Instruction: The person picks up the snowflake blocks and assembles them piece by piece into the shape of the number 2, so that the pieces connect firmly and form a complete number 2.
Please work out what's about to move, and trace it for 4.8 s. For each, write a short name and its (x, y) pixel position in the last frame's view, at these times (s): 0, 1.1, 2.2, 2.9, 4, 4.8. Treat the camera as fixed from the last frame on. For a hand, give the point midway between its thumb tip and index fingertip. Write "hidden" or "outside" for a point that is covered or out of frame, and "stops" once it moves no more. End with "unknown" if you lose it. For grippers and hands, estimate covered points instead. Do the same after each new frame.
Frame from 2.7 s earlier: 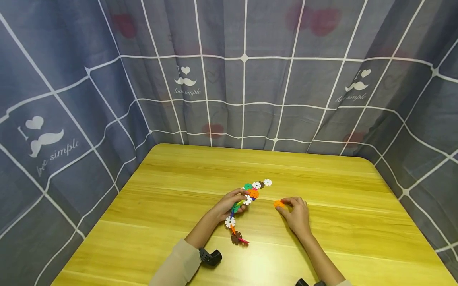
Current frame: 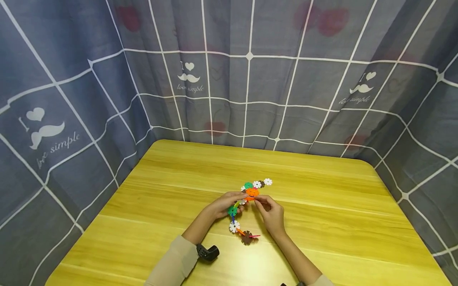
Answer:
multicolored snowflake block chain: (233, 211) (229, 211) (231, 214) (229, 216) (227, 221) (226, 221)
orange snowflake block: (250, 199) (246, 198) (245, 202) hidden (241, 205) (241, 204)
light orange snowflake block: hidden (256, 198) (252, 200) (251, 201) (248, 202) (248, 203)
orange snowflake block: hidden (262, 191) (262, 191) (262, 191) (263, 194) (256, 199)
right hand: (255, 201) (257, 198) (253, 201) (251, 203) (262, 195) (257, 203)

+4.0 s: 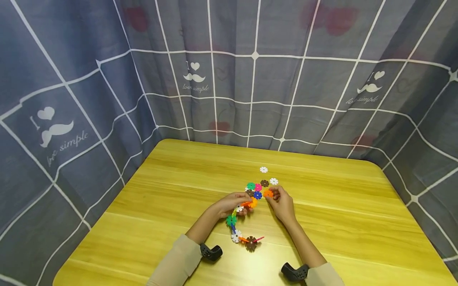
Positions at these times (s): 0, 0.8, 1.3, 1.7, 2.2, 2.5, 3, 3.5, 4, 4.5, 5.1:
multicolored snowflake block chain: (231, 221) (230, 220) (226, 220) (227, 221) (226, 222) (225, 223) (225, 223) (225, 223) (224, 224) (224, 229) (222, 232)
orange snowflake block: (245, 205) (245, 204) (242, 207) (242, 206) (240, 206) (240, 205) (240, 205) (240, 207) (239, 209) (237, 210) (234, 212)
light orange snowflake block: (253, 203) (253, 204) (250, 207) (249, 207) (247, 206) (246, 206) (246, 205) (247, 207) (246, 208) (244, 210) (241, 212)
orange snowflake block: (268, 194) (261, 200) (257, 204) (256, 204) (254, 202) (253, 201) (253, 201) (253, 203) (253, 205) (250, 206) (247, 206)
blue snowflake block: (258, 195) (258, 195) (258, 195) (258, 195) (258, 195) (258, 194) (263, 199) (259, 202) (258, 203) (256, 203) (253, 203)
right hand: (266, 195) (261, 203) (258, 209) (257, 208) (262, 196) (258, 197) (263, 196) (259, 200) (257, 201) (255, 200) (268, 175)

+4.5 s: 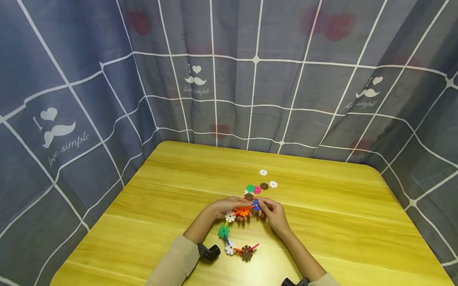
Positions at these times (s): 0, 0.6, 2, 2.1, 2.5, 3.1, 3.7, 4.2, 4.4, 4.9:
multicolored snowflake block chain: (224, 231) (222, 234) (221, 235) (221, 235) (220, 235) (219, 235) (218, 236) (223, 237) (222, 240) (220, 232)
orange snowflake block: (237, 212) (234, 214) (234, 216) (234, 216) (234, 216) (233, 216) (232, 217) (234, 216) (231, 220) (228, 220)
light orange snowflake block: (244, 212) (241, 214) (242, 216) (242, 216) (241, 216) (240, 216) (240, 217) (241, 214) (238, 216) (234, 217)
orange snowflake block: (250, 208) (247, 208) (248, 210) (248, 210) (247, 211) (247, 211) (247, 212) (247, 209) (244, 211) (240, 211)
blue snowflake block: (256, 205) (253, 206) (255, 209) (255, 210) (255, 210) (254, 210) (254, 211) (253, 206) (250, 207) (247, 209)
white snowflake block: (263, 172) (263, 172) (263, 201) (263, 205) (262, 207) (261, 207) (261, 207) (259, 200) (257, 202) (252, 202)
right hand: (256, 203) (268, 178) (262, 204) (263, 206) (262, 209) (262, 209) (261, 211) (262, 202) (261, 204) (255, 192)

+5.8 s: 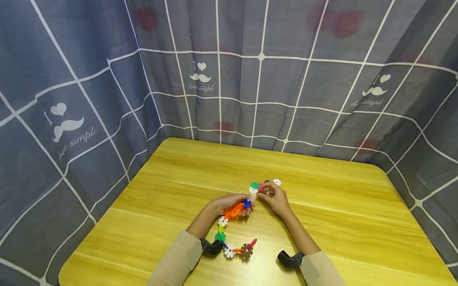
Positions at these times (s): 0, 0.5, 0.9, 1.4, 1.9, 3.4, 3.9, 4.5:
brown snowflake block: (260, 196) (265, 197) (267, 202) (269, 201) (270, 199) hidden (264, 201) (264, 201)
right hand: (258, 193) (261, 197) (257, 205) (261, 202) (262, 200) (258, 207) (265, 197) (263, 199)

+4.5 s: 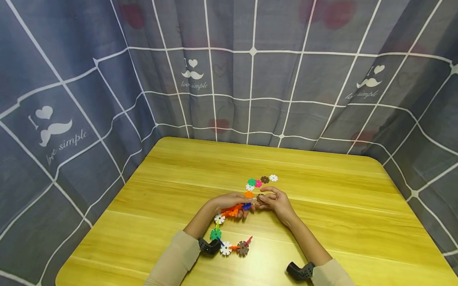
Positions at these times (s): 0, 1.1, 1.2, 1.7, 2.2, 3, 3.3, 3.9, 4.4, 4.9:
multicolored snowflake block chain: (218, 226) (218, 228) (217, 228) (217, 227) (216, 225) (220, 223) (226, 208) (229, 192) (231, 191) (260, 176)
orange snowflake block: (225, 214) (225, 216) (225, 216) (225, 214) (224, 213) (228, 211) (237, 203) (236, 194) (239, 194) (263, 182)
light orange snowflake block: (233, 212) (233, 214) (232, 214) (232, 212) (230, 210) (235, 209) (244, 204) (242, 196) (244, 198) (263, 188)
orange snowflake block: (239, 207) hidden hidden (238, 207) (236, 205) (241, 204) (251, 203) (247, 198) (249, 200) (265, 193)
blue snowflake block: (246, 207) (246, 209) (245, 209) (244, 205) (243, 203) (248, 202) (258, 205) (254, 202) (255, 205) (266, 198)
white snowflake block: (253, 201) hidden hidden (252, 198) (251, 196) (254, 196) (266, 204) (261, 204) (262, 207) (268, 204)
brown snowflake block: (260, 198) (257, 200) (257, 200) (257, 194) (255, 193) (259, 193) (271, 205) (267, 207) (268, 211) (270, 211)
orange snowflake block: (249, 194) (249, 194) (249, 194) (249, 194) (267, 201) (294, 212) (298, 214) (305, 217) stops
green snowflake block: (252, 182) (252, 182) (252, 182) (252, 182) (251, 182) (297, 200) (307, 205) stops
pink snowflake block: (258, 184) (258, 184) (258, 184) (258, 184) (277, 190) (307, 200) (315, 204) stops
white snowflake block: (273, 178) (273, 178) (273, 178) (273, 178) (264, 172) (316, 191) (323, 195) stops
white snowflake block: (250, 187) (250, 187) (250, 187) (250, 187) (252, 186) (291, 203) (311, 211) stops
left hand: (252, 208) (252, 210) (252, 210) (251, 205) (248, 203) (254, 202) (263, 206) (251, 181) (214, 198) (239, 170)
right hand: (259, 196) (257, 199) (256, 199) (260, 190) (250, 178) (295, 195) (280, 201) (264, 207) (263, 213) (264, 214)

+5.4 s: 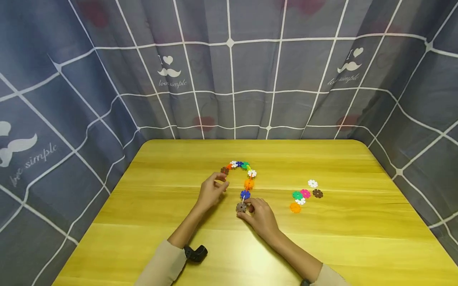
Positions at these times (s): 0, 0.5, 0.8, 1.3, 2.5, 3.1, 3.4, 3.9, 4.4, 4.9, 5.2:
multicolored snowflake block chain: (251, 172) (251, 174) (251, 174) (254, 174) (255, 174) (258, 175) (261, 177) (261, 179) (263, 179) (260, 176) (260, 175)
orange snowflake block: (250, 179) (249, 179) (249, 180) (253, 180) (253, 179) (256, 181) (259, 182) (258, 183) (259, 184) (256, 180) (256, 180)
orange snowflake block: (295, 207) (295, 209) (296, 210) (288, 213) (254, 205) (253, 203) (252, 204) (251, 204) (250, 203) stops
left hand: (226, 181) (238, 207) (237, 208) (243, 208) (242, 204) (244, 205) (244, 205) (242, 206) (243, 206) (241, 203) (241, 202)
right hand: (239, 212) (276, 204) (298, 212) (285, 215) (255, 208) (255, 206) (253, 206) (251, 209) (250, 208) (294, 204) (299, 202)

